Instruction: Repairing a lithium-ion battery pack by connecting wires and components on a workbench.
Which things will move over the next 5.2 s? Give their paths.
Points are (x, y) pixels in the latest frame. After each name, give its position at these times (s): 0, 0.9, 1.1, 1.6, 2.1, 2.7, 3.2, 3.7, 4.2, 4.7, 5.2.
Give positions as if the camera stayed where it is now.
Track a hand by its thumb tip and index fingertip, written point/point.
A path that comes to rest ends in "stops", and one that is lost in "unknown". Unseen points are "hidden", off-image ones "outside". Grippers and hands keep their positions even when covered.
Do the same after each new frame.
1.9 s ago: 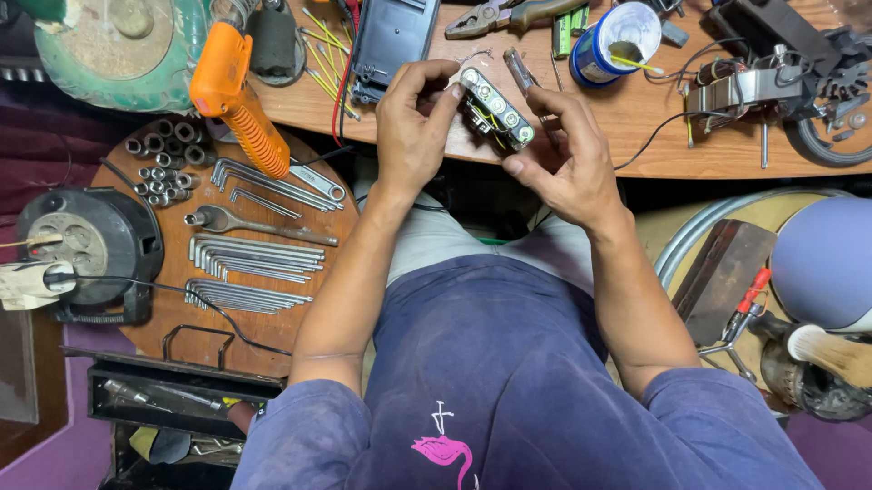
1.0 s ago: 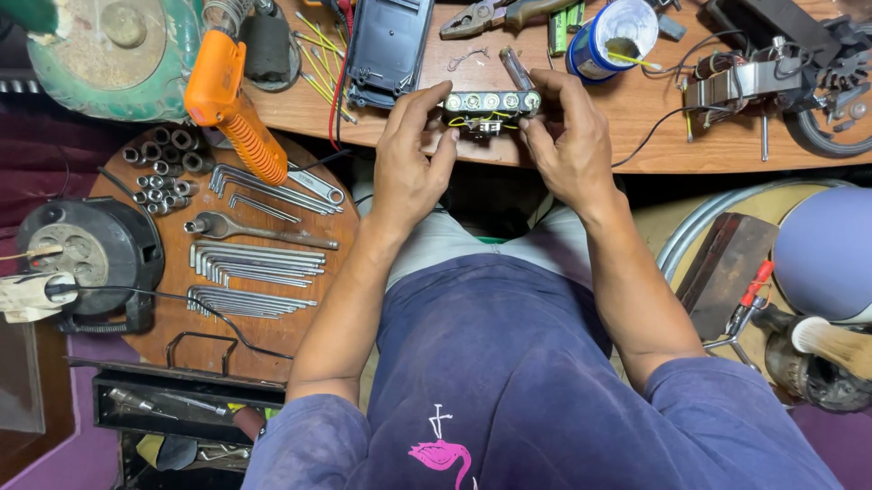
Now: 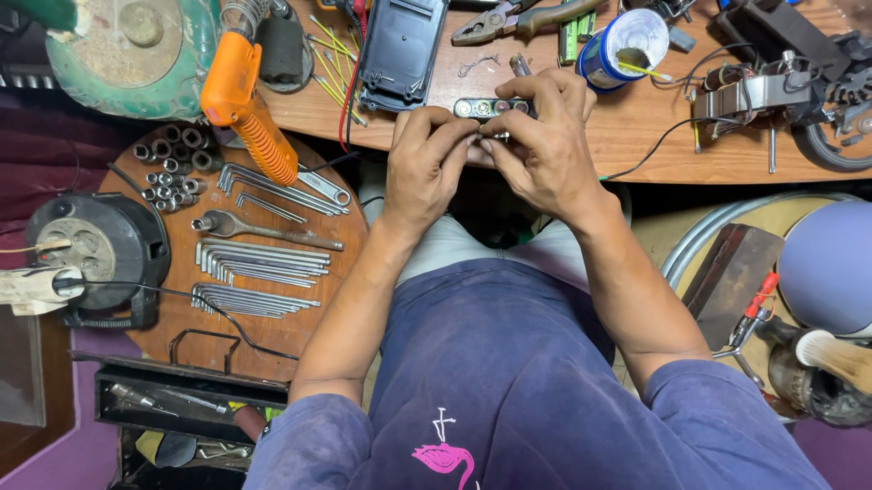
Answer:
left hand: (468, 133)/(474, 122) (473, 134)/(484, 124) (473, 129)/(480, 121) (467, 128)/(473, 116) (469, 133)/(470, 127) (466, 129)/(470, 128) (462, 126)/(466, 123) (462, 130)/(464, 128) (455, 133)/(451, 124) (465, 143)/(466, 131) (466, 141)/(465, 129)
right hand: (470, 144)/(489, 131) (481, 138)/(489, 133) (478, 129)/(489, 128) (477, 123)/(486, 120) (477, 126)/(482, 124) (482, 129)/(485, 126) (478, 129)/(488, 125) (470, 135)/(482, 114) (476, 127)/(484, 119) (490, 136)/(494, 122) (485, 137)/(489, 134)

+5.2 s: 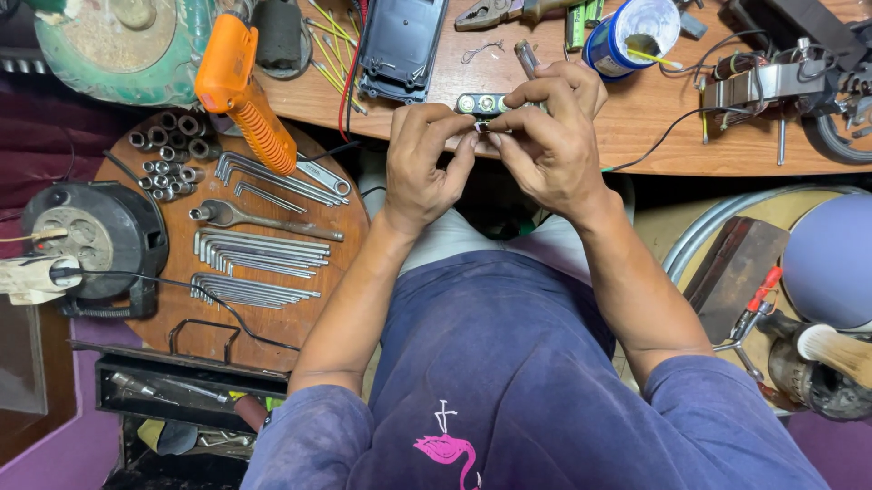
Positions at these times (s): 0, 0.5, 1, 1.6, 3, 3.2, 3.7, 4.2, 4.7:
yellow cotton swab: (654, 57) (654, 57) (654, 57) (645, 56) (575, 119) (547, 125) (526, 134) stops
left hand: (471, 132)/(470, 120) (466, 121)/(463, 121) (454, 124)/(452, 120) (474, 133)/(474, 116) (475, 137)/(481, 122) stops
right hand: (490, 129)/(495, 125) (506, 99)/(513, 101) (595, 82)/(591, 87) (659, 61)/(660, 56) (606, 119)/(606, 115) (582, 125)/(582, 123) (552, 134)/(555, 130) (545, 136)/(548, 133) (542, 137)/(544, 134)

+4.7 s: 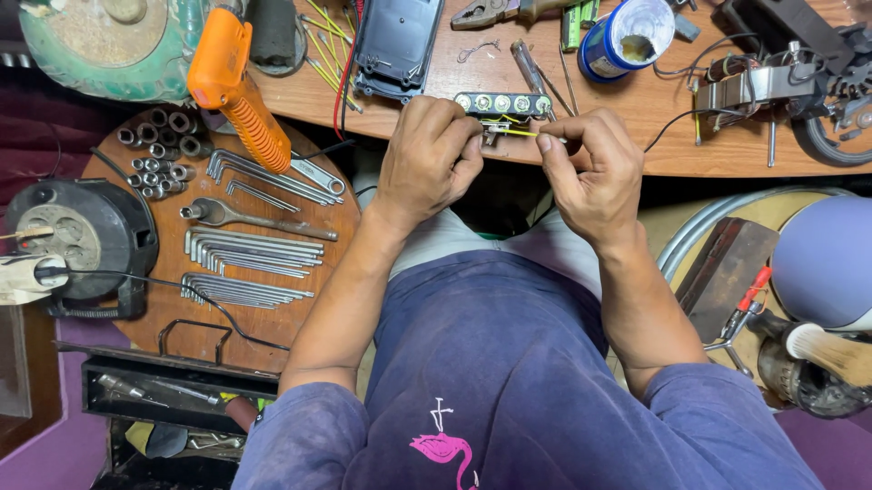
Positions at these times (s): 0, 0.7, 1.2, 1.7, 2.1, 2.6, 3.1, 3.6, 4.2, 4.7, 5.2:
lithium-ion battery pack with yellow wires: (503, 110) (505, 110) (503, 110) (500, 112) (502, 114) (504, 113) (521, 101) (506, 92) (499, 106) stops
yellow cotton swab: (520, 132) (521, 133) (520, 133) (661, 56) (637, 53) (643, 49) (671, 66) (537, 115) (509, 125) stops
left hand: (478, 133)/(477, 130) (479, 132)/(476, 130) (476, 131)/(476, 130) (471, 132)/(470, 127) (473, 132)/(473, 127) (476, 130)/(472, 128) (487, 116)/(485, 120) (472, 105)/(469, 107) (468, 119)/(459, 125) stops
right hand: (543, 134)/(544, 131) (543, 136)/(541, 130) (540, 136)/(541, 130) (696, 60)/(696, 72) (649, 54)/(658, 61) (654, 46)/(655, 59) (719, 75)/(717, 81) (569, 116)/(565, 120) (527, 130)/(533, 127) (527, 133)/(532, 132) (538, 125)/(541, 130)

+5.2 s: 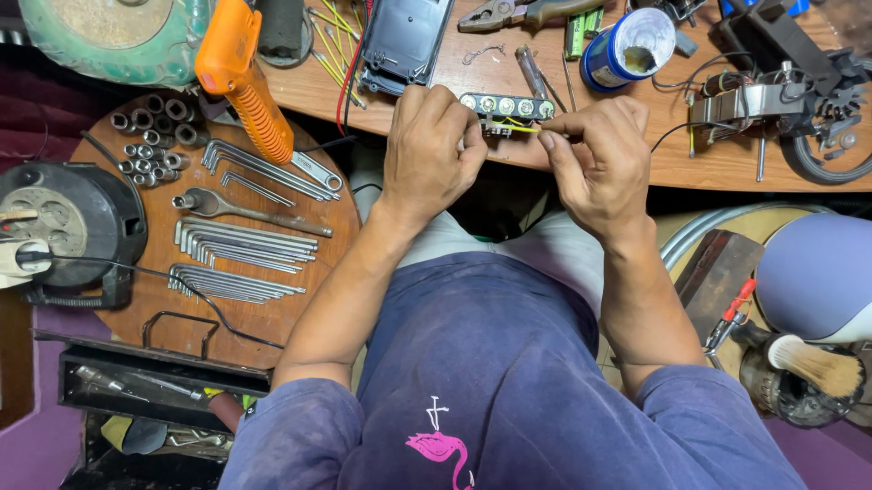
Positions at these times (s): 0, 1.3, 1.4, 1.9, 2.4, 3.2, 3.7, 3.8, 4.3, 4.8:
yellow cotton swab: (522, 128) (512, 110) (508, 109) (516, 108) (516, 109) (525, 114) (530, 113) stops
right hand: (546, 130)/(548, 135) (534, 111)/(536, 104) (530, 113)/(534, 106) (537, 113)/(538, 108) (538, 115)/(538, 110) (546, 120)/(547, 115) (551, 114)/(552, 111) (551, 113)/(550, 109) (549, 119)/(550, 112) (554, 112)/(554, 110)

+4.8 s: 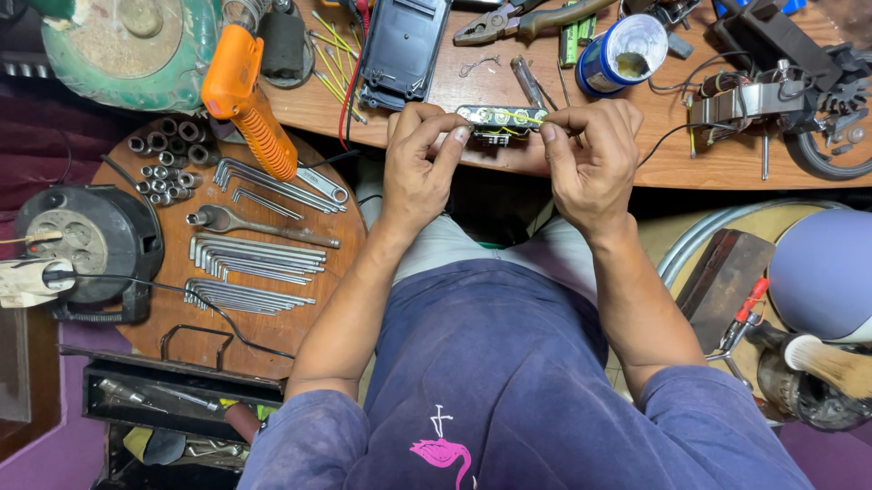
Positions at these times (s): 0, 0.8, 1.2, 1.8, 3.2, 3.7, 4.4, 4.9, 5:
lithium-ion battery pack with yellow wires: (501, 121) (500, 122) (500, 123) (504, 120) (519, 84) (520, 98) (516, 100) stops
yellow cotton swab: (526, 121) (521, 124) (519, 124) (586, 125) (566, 93) (556, 101) (628, 61) (634, 50) (634, 50)
left hand: (462, 132)/(469, 126) (460, 130)/(465, 125) (460, 130)/(467, 125) (448, 156)/(441, 135) (532, 105)/(520, 96) (524, 105)/(513, 105) (513, 106)/(502, 104) stops
right hand: (547, 123)/(548, 121) (544, 126)/(543, 131) (542, 126)/(541, 131) (617, 134)/(606, 138) (588, 106)/(583, 99) (580, 114)/(577, 108) (656, 76)/(653, 74) (639, 51)/(647, 52) (635, 47)/(655, 25)

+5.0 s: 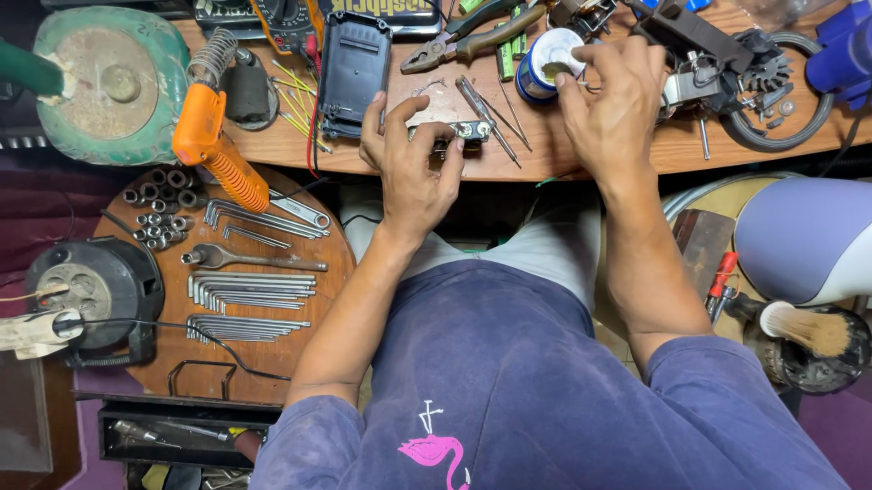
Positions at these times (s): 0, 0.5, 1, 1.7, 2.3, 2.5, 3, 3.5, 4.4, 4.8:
lithium-ion battery pack with yellow wires: (455, 135) (449, 135) (452, 127) (444, 112) (435, 186) (427, 181) (425, 163) stops
yellow cotton swab: (565, 78) (561, 95) stops
combination pliers: (458, 45) (458, 45) (445, 42) (431, 38) (433, 123) (435, 120) (490, 194) (471, 201) stops
left hand: (456, 140)/(452, 137) (455, 139)/(448, 137) (448, 134)/(442, 129) (437, 119)/(431, 114) (429, 193)/(421, 188) (420, 187)/(409, 184) (423, 161)/(414, 161) (423, 164)/(423, 162) stops
right hand: (562, 76)/(575, 55) (473, 136)/(468, 123) (467, 54)/(476, 25) (463, 17)/outside (472, 136)/(450, 91) (467, 155)/(474, 115) (505, 235)/(541, 238) (487, 236)/(529, 237) (488, 229)/(525, 237) (492, 232)/(519, 236)

